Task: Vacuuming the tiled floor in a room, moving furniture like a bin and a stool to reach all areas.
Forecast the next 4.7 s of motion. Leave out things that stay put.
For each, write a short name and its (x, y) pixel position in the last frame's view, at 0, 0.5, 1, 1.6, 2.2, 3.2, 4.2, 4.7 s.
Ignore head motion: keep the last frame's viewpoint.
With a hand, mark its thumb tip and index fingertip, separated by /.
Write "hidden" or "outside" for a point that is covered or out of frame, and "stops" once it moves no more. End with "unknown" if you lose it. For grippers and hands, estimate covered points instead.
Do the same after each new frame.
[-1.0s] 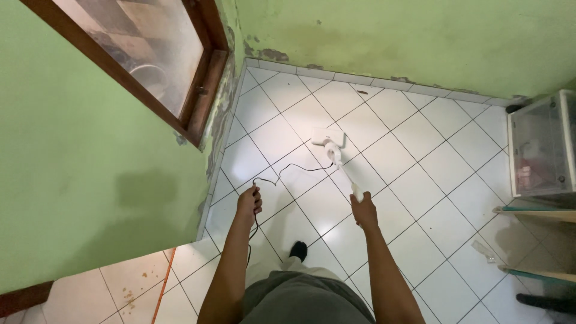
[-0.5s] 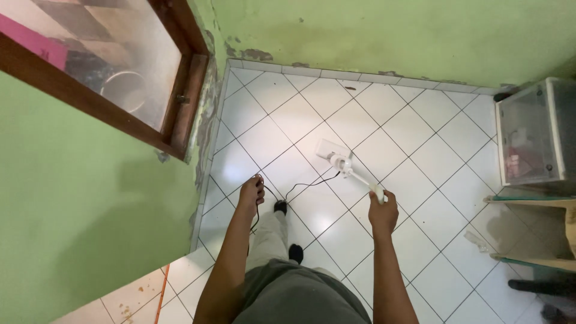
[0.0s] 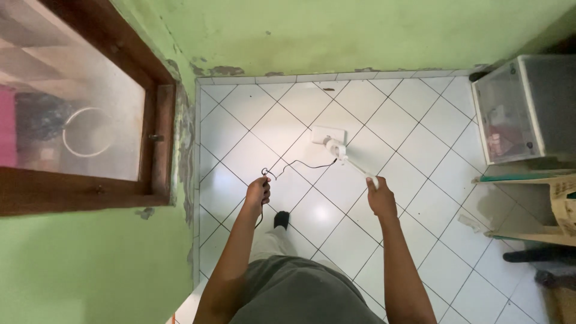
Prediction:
white stick vacuum cleaner: (337, 149) (333, 120) (333, 144) (348, 127) (352, 147) (358, 316) (398, 295) (418, 321)
black power cord: (275, 176) (278, 158) (275, 165) (298, 164) (297, 179) (287, 296) (326, 287) (349, 317)
left hand: (264, 177)/(268, 182) (262, 165)/(265, 170) (260, 158)/(263, 163) (279, 167)/(281, 173) (285, 180)/(286, 187) (284, 259)/(282, 267) (314, 271)/(309, 281) (341, 292)/(335, 302)
right hand: (367, 179)/(375, 179) (349, 171)/(359, 169) (371, 176)/(379, 179) (371, 165)/(377, 167) (365, 201)/(375, 198) outside outside outside

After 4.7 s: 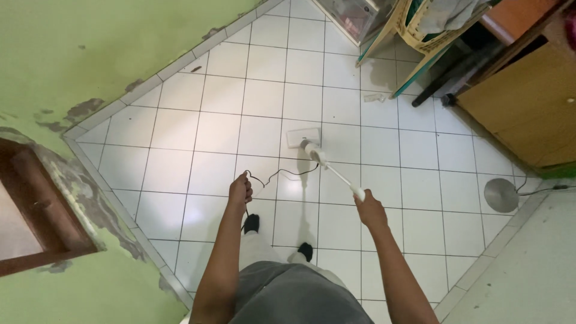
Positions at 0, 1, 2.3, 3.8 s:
white stick vacuum cleaner: (316, 153) (320, 140) (332, 166) (342, 251)
black power cord: (264, 185) (266, 178) (269, 194) (270, 322)
left hand: (246, 172)/(244, 182) (251, 186)/(252, 196) (252, 192)/(253, 202) (230, 299)/(230, 312)
right hand: (355, 195)/(362, 196) (347, 189)/(355, 193) (374, 193)/(381, 198) (378, 296)/(388, 301)

